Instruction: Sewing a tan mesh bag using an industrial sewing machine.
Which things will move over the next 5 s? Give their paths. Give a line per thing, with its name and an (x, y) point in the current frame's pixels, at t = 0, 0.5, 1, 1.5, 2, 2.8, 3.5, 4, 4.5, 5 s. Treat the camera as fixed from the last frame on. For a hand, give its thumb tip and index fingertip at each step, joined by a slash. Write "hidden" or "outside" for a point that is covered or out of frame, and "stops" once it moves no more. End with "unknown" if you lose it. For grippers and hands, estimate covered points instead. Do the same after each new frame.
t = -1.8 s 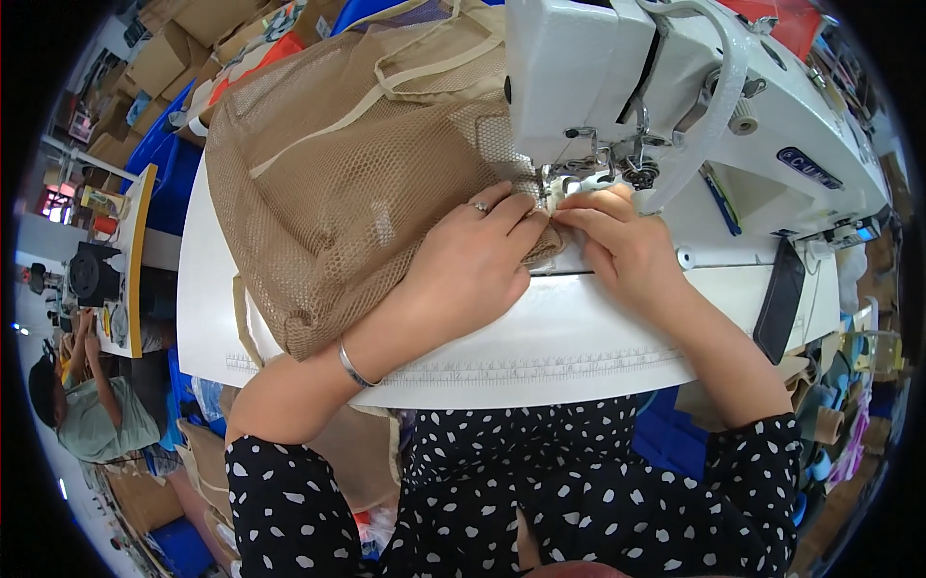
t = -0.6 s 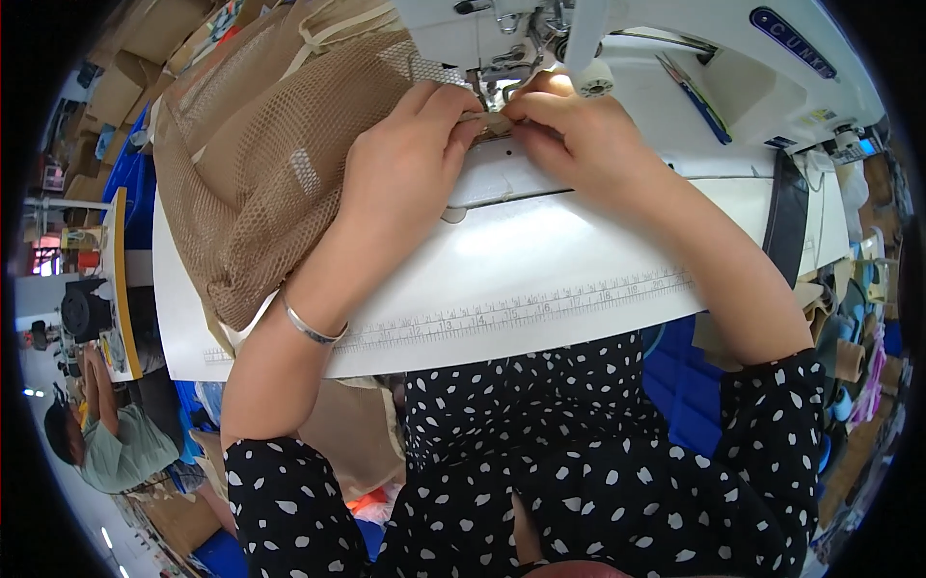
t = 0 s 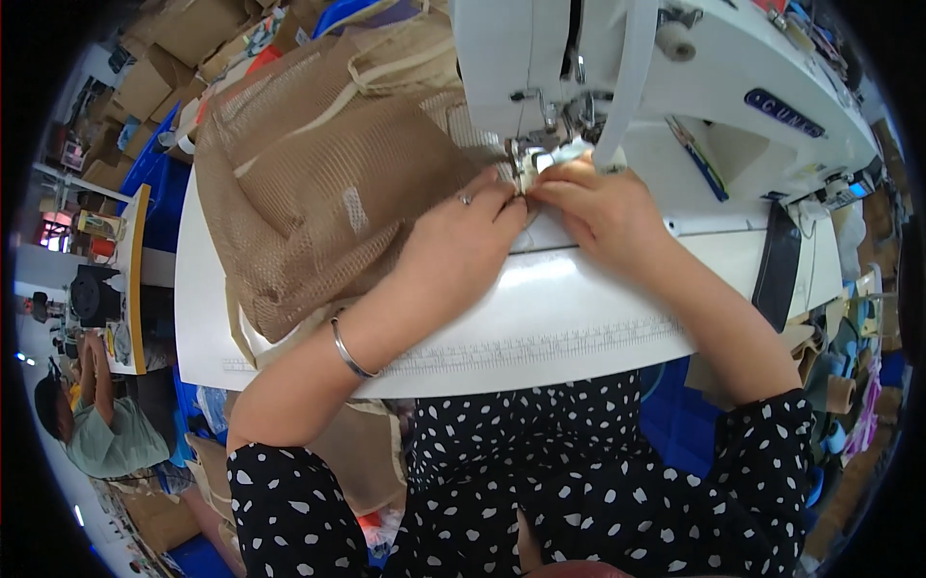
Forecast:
tan mesh bag: (330, 173) (333, 152) (336, 158) (341, 158) (341, 155) (338, 150) (339, 134) (395, 61) (371, 50) (391, 55)
left hand: (499, 230)/(516, 206) (502, 232)/(517, 210) (503, 218)/(520, 194) (501, 220)/(518, 192) (499, 215)/(519, 186) (502, 209)/(520, 180) (493, 211)/(515, 184) (468, 190)/(498, 169) (465, 181)/(498, 173) (466, 181)/(502, 178)
right hand: (557, 208)/(533, 189) (553, 210)/(538, 189) (560, 207)/(536, 180) (565, 205)/(541, 175) (567, 205)/(543, 172) (565, 202)/(541, 168) (561, 184)/(558, 168) (571, 183)/(548, 164) (573, 188)/(522, 174) (570, 196)/(529, 177)

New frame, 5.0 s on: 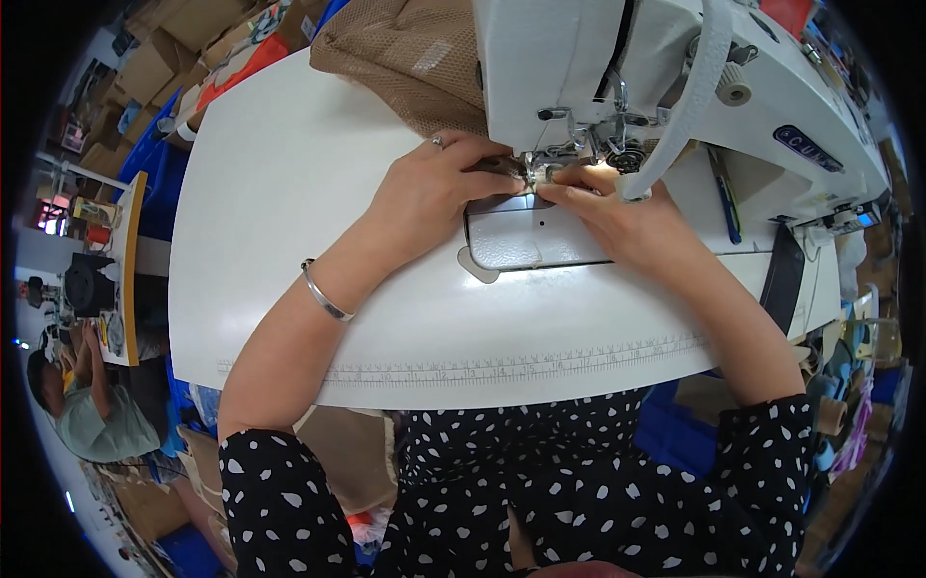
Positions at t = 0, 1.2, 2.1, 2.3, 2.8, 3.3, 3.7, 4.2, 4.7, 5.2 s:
tan mesh bag: (405, 51) (422, 59) (422, 62) (397, 68) (330, 189) (322, 180) (316, 184) (324, 177) (321, 185) (337, 136)
left hand: (476, 187)/(513, 186) (485, 177)/(514, 171) (485, 172)/(510, 164) (475, 184)/(512, 169) (502, 231)/(514, 199) (513, 216)/(521, 198) (513, 217)/(523, 196) (514, 220)/(524, 192) (486, 369)/(505, 320) (355, 257)/(345, 228)
right hand: (582, 208)/(541, 186) (580, 204)/(548, 180) (578, 204)/(552, 172) (576, 194)/(556, 171) (580, 199)/(567, 177) (564, 208)/(566, 200) (564, 217)/(544, 205) (568, 215)/(548, 201) (567, 222)/(545, 202) (511, 251)/(498, 227)

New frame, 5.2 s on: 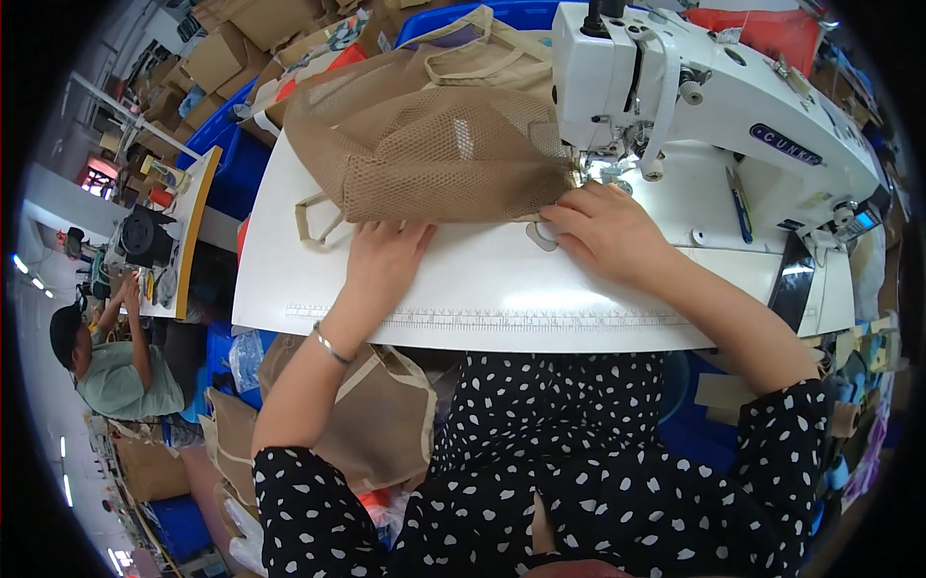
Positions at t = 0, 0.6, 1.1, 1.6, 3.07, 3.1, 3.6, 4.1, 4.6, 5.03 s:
tan mesh bag: (431, 133) (396, 258) (404, 235) (406, 220) (419, 193) (419, 193) (419, 173) (414, 165) stops
left hand: (431, 234)/(426, 209) (489, 274)/(497, 229) (494, 186)/(502, 150) (560, 252)/(578, 208) (545, 278)/(584, 237) (543, 274)/(584, 235) (552, 242)/(581, 217) (542, 230)/(571, 204) (545, 247)/(578, 224) (533, 319)/(576, 226)
right hand: (562, 237)/(552, 217) (539, 283)/(532, 255) (583, 302)/(557, 273) (596, 308)/(586, 284) (594, 301)/(590, 285) (594, 300)/(590, 284) (593, 287)/(585, 275) (592, 292)/(581, 268) stops

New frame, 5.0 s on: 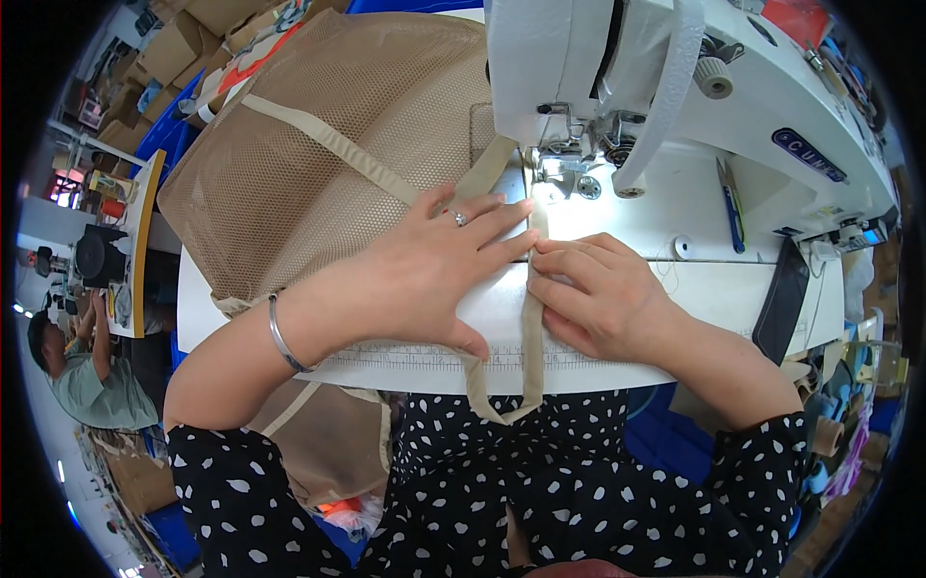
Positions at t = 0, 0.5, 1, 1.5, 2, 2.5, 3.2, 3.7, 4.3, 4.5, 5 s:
tan mesh bag: (330, 162) (330, 163) (330, 164) (330, 163) (330, 165) (336, 187) (341, 222) (354, 261) (358, 283) stops
left hand: (480, 341)/(532, 232) (474, 361)/(527, 230) (472, 350)/(533, 230) (481, 344)/(533, 228) (498, 296)/(534, 226) (493, 313)/(530, 233) (502, 288)/(521, 217) (511, 301)/(526, 224) (511, 281)/(524, 208) (505, 282)/(525, 211) (501, 265)/(526, 202)
right hand: (551, 313)/(544, 286) (550, 313)/(540, 284) (549, 311)/(541, 283) (550, 311)/(541, 284) (550, 308)/(543, 280) (552, 299)/(541, 274) (558, 284)/(546, 259) (558, 269)/(547, 239) (557, 267)/(547, 225) stops

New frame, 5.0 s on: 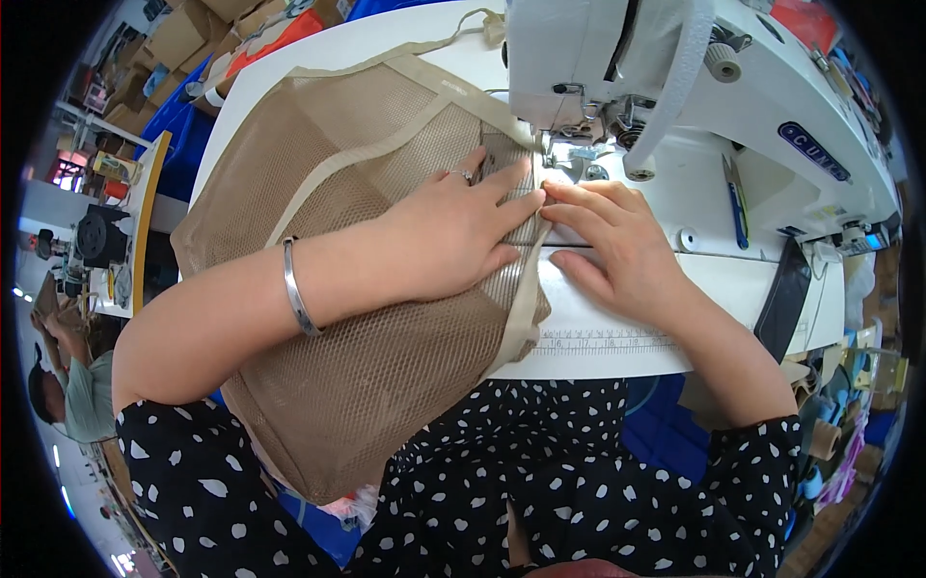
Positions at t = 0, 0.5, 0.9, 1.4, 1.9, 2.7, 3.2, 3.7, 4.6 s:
tan mesh bag: (369, 260) (370, 257) (364, 249) (392, 298) (359, 275) (400, 52) (393, 72) (225, 278) (259, 211)
left hand: (506, 250)/(534, 188) (506, 216)/(535, 174) (509, 185)/(522, 130) (530, 200)/(506, 134) (275, 138)/(271, 103) (248, 187)/(228, 159) (275, 171)/(277, 149) (132, 209)/(157, 198) (262, 295)/(254, 247)
right hand: (562, 258)/(551, 211) (564, 256)/(556, 206) (571, 256)/(557, 199) (601, 253)/(574, 196) (603, 252)/(572, 193) (582, 107)/(570, 105) (547, 252)/(602, 162) (303, 201)/(229, 36) (163, 55)/outside

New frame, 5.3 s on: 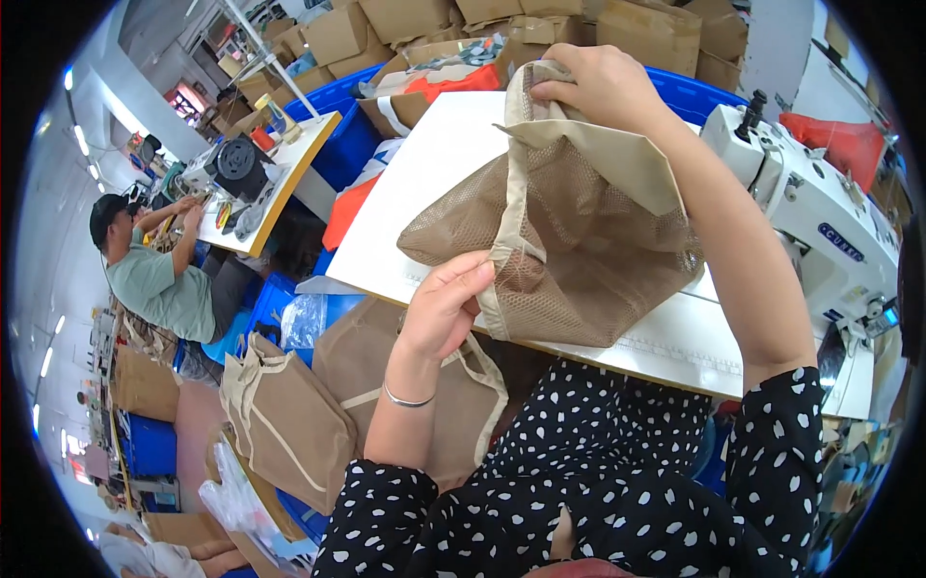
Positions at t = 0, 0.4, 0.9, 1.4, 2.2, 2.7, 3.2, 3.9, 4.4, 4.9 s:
tan mesh bag: (564, 224) (564, 229) (565, 228) (563, 227) (569, 203) (587, 178) (583, 178) (611, 185) (576, 226) (590, 211)
left hand: (481, 269)/(508, 255) (480, 265)/(507, 249) (478, 263)/(503, 248) (511, 299)/(516, 258) (471, 295)/(471, 248) (520, 232)/(558, 189) (621, 205)/(641, 151) (588, 268)/(613, 259) (627, 373)/(644, 355) (673, 342)/(680, 321)
right hand: (534, 89)/(553, 67) (539, 102)/(559, 84) (543, 101)/(560, 82) (564, 92)/(569, 62) (612, 135)/(606, 57) (578, 308)/(583, 229) (602, 336)/(609, 284) (588, 335)/(588, 312) (670, 300)/(647, 254) (678, 324)/(675, 301)

